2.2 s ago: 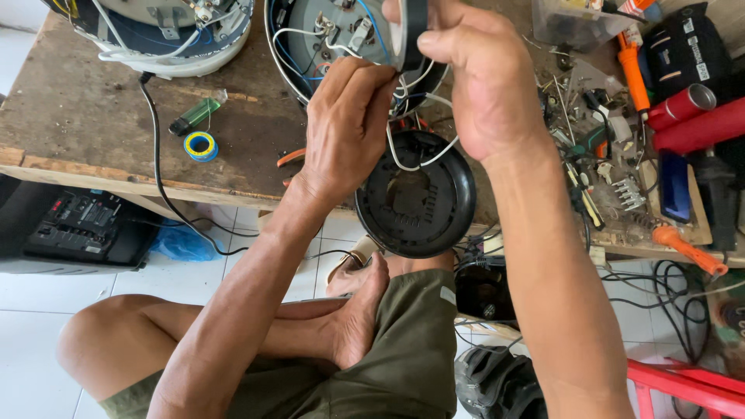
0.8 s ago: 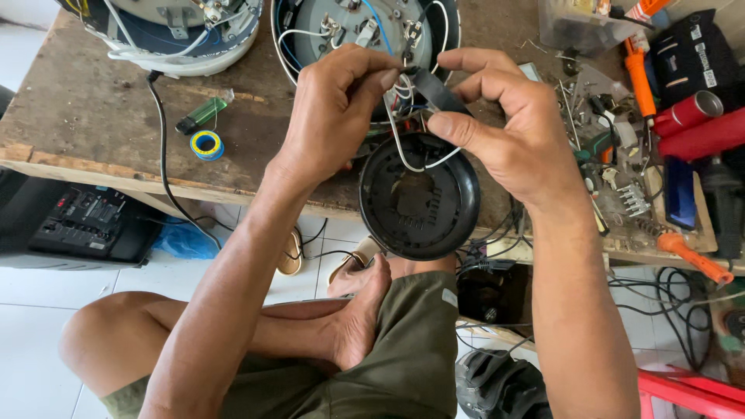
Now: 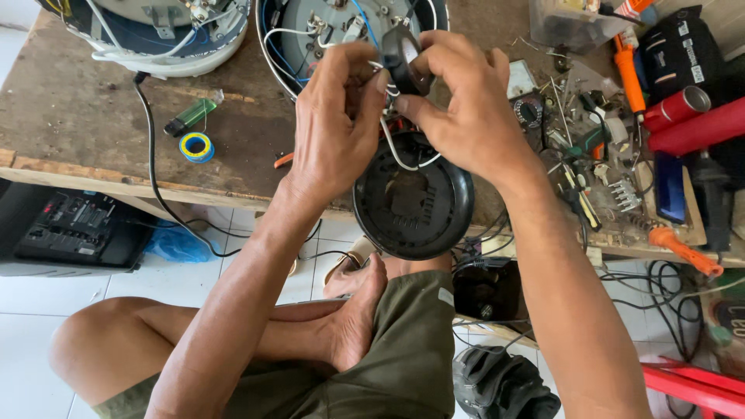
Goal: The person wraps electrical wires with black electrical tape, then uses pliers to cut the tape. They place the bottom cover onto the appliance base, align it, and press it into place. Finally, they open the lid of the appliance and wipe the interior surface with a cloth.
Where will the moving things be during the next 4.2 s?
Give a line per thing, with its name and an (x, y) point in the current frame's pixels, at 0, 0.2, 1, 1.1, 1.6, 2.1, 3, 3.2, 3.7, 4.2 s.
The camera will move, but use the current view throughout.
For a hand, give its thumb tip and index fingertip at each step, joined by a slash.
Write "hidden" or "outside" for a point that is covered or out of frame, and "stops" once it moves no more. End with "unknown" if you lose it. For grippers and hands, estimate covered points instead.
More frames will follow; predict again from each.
black electrical tape roll: (403, 58) (410, 71) (413, 81) (415, 82) (413, 113) (382, 50) (373, 44) (386, 45) (401, 89) (419, 97)
left hand: (385, 75)/(375, 52) (392, 66)/(389, 56) (383, 65)/(380, 57) (382, 63)/(382, 57) (384, 81)/(387, 80) (369, 73)/(369, 80) (385, 95)/(387, 91) (369, 87)/(371, 83) (378, 75)/(381, 63) (381, 83)/(386, 82)
right hand: (398, 105)/(406, 81) (400, 109)/(407, 83) (400, 126)/(419, 101) (402, 129)/(422, 107) (388, 141)/(414, 137) (419, 89)/(401, 86) (396, 36)/(415, 81) (422, 68)/(412, 83) (408, 130)/(417, 106) (422, 114)/(418, 110)

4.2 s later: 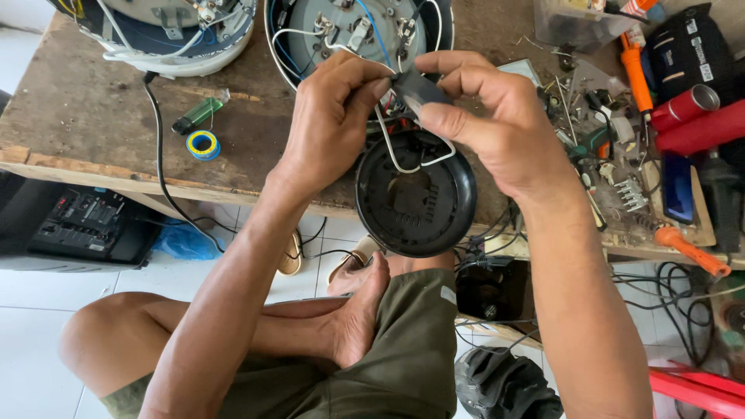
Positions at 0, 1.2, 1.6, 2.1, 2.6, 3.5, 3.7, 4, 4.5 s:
black electrical tape roll: (420, 94) (403, 71) (410, 79) (404, 81) (401, 79) (388, 100) stops
red-handled scissors: hidden hidden hidden hidden hidden (414, 124) (424, 121) (443, 115) (435, 113)
white electrical wires: (387, 134) (385, 132) (396, 130) (392, 125) (385, 123) (392, 145) (396, 144) (407, 140) (412, 139)
left hand: (383, 81)/(388, 80) (386, 75)/(387, 61) (385, 65)/(377, 69) (359, 57)/(361, 68) (359, 58)/(356, 67) (347, 72)/(349, 80) (348, 74)/(351, 82) stops
right hand: (423, 110)/(419, 107) (392, 109)/(407, 89) (406, 118)/(410, 92) (440, 112)/(451, 64) (438, 193)/(440, 180) (412, 128)/(430, 133) (427, 122)/(440, 128) (464, 104)/(469, 109) (439, 117)/(452, 114)

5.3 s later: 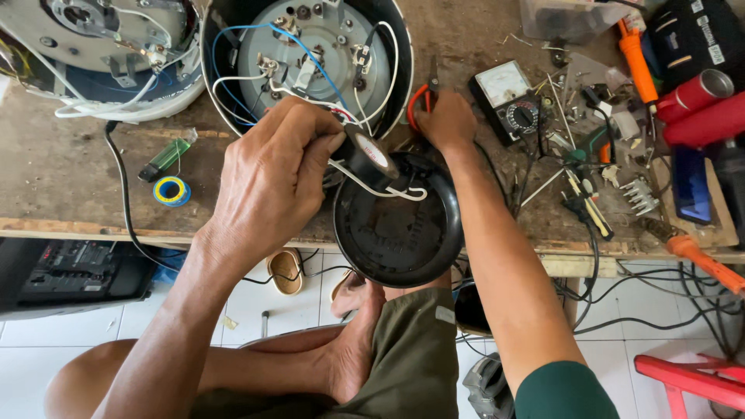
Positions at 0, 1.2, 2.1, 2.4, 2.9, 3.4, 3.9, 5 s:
black electrical tape roll: (368, 157) (382, 125) (383, 121) (375, 116) (393, 117) (507, 170) stops
red-handled scissors: (426, 100) outside (326, 371) (342, 348) (391, 276) (494, 176) (473, 155) (455, 192)
white electrical wires: (359, 182) (358, 185) (358, 195) (396, 215) (345, 180) (343, 181) (341, 190) (328, 196)
left hand: (331, 135)/(330, 134) (340, 116)/(333, 128) (331, 127)/(323, 133) (334, 120)/(322, 129) (332, 128)/(338, 131) (320, 138)/(315, 140) (302, 162)/(301, 165) (306, 203)/(304, 181)
right hand: (420, 112)/(435, 106) (363, 272)/(336, 245) (340, 218)/(317, 241) (344, 212)/(332, 237) (377, 199)/(350, 192) (482, 135)/(471, 151) (476, 153)/(483, 139) (466, 262)/(450, 215)

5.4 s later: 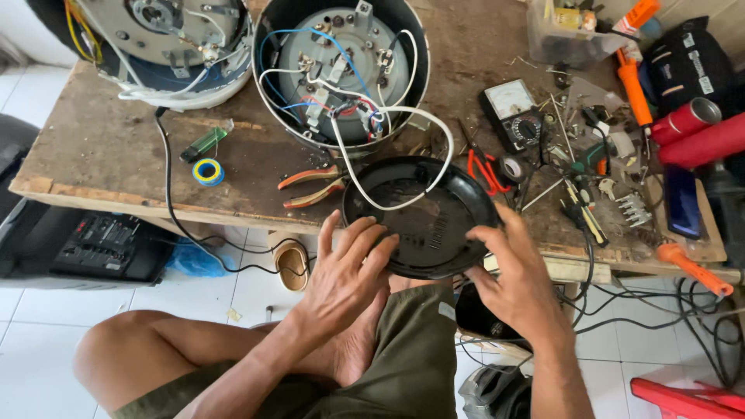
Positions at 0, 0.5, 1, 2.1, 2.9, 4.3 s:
round black bottom cover: (419, 218) (431, 204) (391, 162) (303, 47) (348, 31) (335, 49)
left hand: (388, 274)/(395, 240) (381, 246)/(373, 207) (347, 217)/(317, 165) (236, 20)/(231, 32) (332, 142)/(322, 147) (280, 84)/(249, 56)
right hand: (468, 268)/(469, 235) (442, 224)/(484, 142) (465, 201)/(465, 187) (373, 81)/(400, 26) (430, 41)/(430, 29) (403, 28)/(405, 16)

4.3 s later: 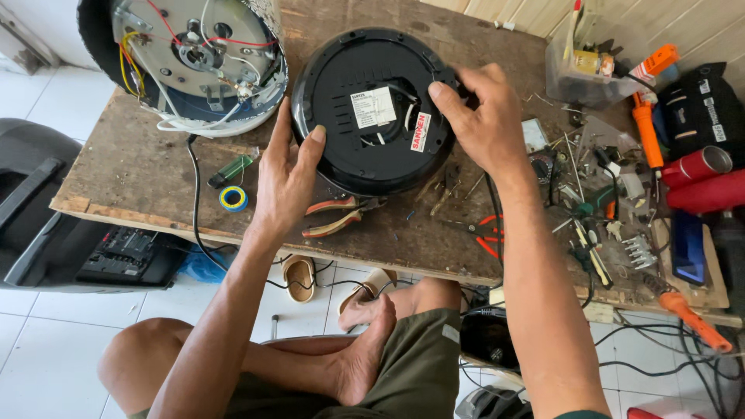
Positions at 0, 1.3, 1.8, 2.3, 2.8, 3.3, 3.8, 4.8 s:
round black bottom cover: (372, 112) (370, 99) (373, 100) (371, 102) (370, 101) (371, 99) (371, 100) (361, 86)
left hand: (317, 135)/(287, 101) (302, 111)/(278, 65) (288, 111)/(278, 66) (279, 109)/(277, 67) (310, 124)/(280, 64) (310, 125)/(279, 62) (309, 118)/(280, 62) (287, 39)/(292, 20)
right hand: (436, 91)/(437, 75) (449, 88)/(459, 61) (473, 77)/(463, 62) (473, 78)/(463, 64) (467, 82)/(464, 65) (459, 88)/(464, 63) (469, 84)/(465, 65) (446, 129)/(458, 76)

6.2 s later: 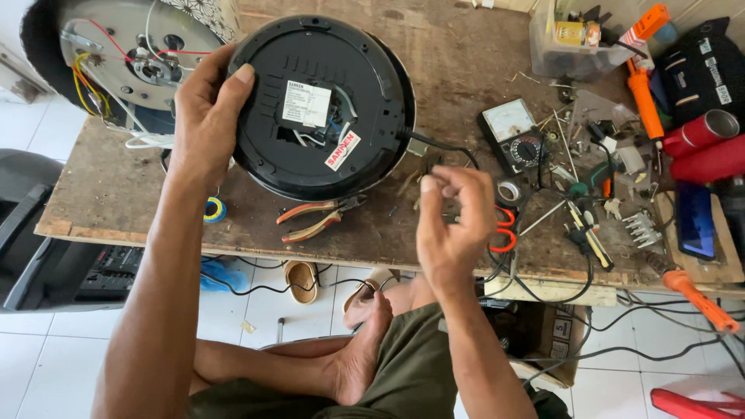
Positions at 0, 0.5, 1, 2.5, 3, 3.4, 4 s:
round black bottom cover: (318, 107) (317, 111) (320, 113) (391, 142) (405, 140) (395, 140) (388, 146)
black and steel rice cooker body: (329, 119) (329, 119) (329, 119) (340, 140) (337, 144) (335, 146) (353, 135)
left hand: (245, 72)/(246, 48) (254, 70)/(262, 52) (256, 71)/(265, 54) (358, 170)/(304, 92) (379, 200)/(324, 101) (360, 182)/(317, 101) (348, 126)/(325, 80)
right hand: (425, 180)/(423, 179) (358, 194)/(381, 160) (391, 183)/(419, 147) (442, 133)/(462, 96) (456, 127)/(471, 103) (448, 129)/(464, 105) (439, 97)/(444, 79)

